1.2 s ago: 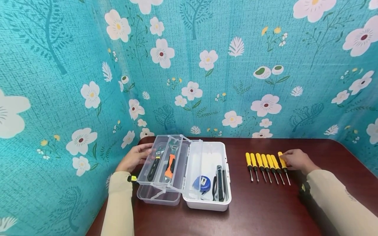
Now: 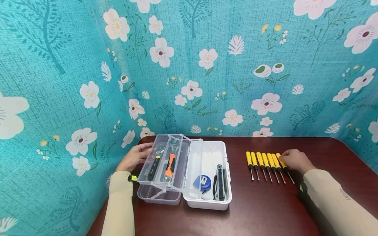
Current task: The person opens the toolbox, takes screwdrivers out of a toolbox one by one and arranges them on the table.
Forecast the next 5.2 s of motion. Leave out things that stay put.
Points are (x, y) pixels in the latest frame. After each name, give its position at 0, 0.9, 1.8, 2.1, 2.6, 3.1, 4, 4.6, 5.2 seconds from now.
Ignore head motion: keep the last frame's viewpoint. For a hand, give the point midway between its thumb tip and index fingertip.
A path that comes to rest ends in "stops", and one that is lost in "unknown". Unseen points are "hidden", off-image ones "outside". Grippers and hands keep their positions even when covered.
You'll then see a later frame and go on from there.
left hand: (156, 147) (150, 152) (152, 169) (154, 173) (155, 173) (155, 169) (152, 157) (160, 156) (172, 157)
right hand: (286, 159) (287, 159) (239, 159) (231, 162) (232, 165) (231, 169) stops

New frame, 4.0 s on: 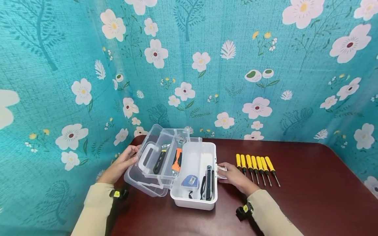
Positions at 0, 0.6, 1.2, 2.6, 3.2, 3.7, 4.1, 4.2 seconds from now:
white plastic toolbox with clear lid: (177, 171) (180, 170) (184, 170) (192, 169) stops
left hand: (142, 155) (150, 154) (161, 155) (192, 163) (204, 172) (209, 181) (212, 184) (213, 185)

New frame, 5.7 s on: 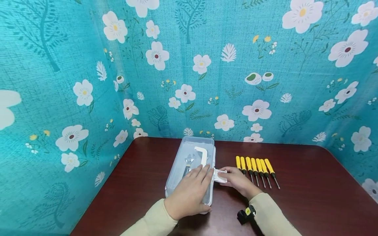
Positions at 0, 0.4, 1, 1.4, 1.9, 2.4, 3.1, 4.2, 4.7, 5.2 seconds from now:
right hand: (221, 173) (224, 166) (219, 164) (217, 166) (217, 168) (216, 169) (216, 169) (216, 168) (217, 142) (208, 138)

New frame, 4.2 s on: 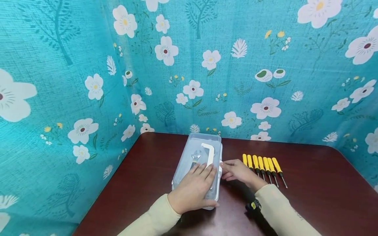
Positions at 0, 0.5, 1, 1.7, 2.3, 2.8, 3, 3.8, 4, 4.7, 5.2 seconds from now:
white plastic toolbox with clear lid: (198, 170) (201, 171) (199, 171) (203, 170) (203, 169) (203, 169) (204, 169) (207, 167) (209, 167) (209, 166) (208, 164)
left hand: (221, 187) (198, 177) (187, 179) (188, 176) (179, 175) (182, 178) (181, 175) (177, 168) (179, 168) (178, 156) (178, 151)
right hand: (223, 165) (224, 140) (215, 135) (225, 140) (229, 136) (224, 138) (227, 139) (235, 144) (236, 145) (242, 153) (245, 156)

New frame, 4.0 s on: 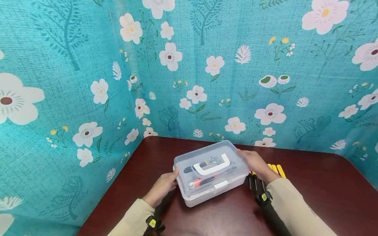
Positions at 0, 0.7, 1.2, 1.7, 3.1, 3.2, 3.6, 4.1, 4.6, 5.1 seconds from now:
white plastic toolbox with clear lid: (211, 172) (212, 171) (211, 169) (210, 169) (209, 168) (210, 167) (210, 163) (211, 158) (211, 153) (211, 150)
left hand: (181, 172) (181, 160) (181, 155) (183, 152) (180, 164) (181, 163) (182, 159) (184, 154) (185, 149) (186, 145)
right hand: (240, 151) (246, 158) (249, 162) (248, 164) (248, 173) (248, 172) (248, 167) (246, 159) (245, 154) (244, 150)

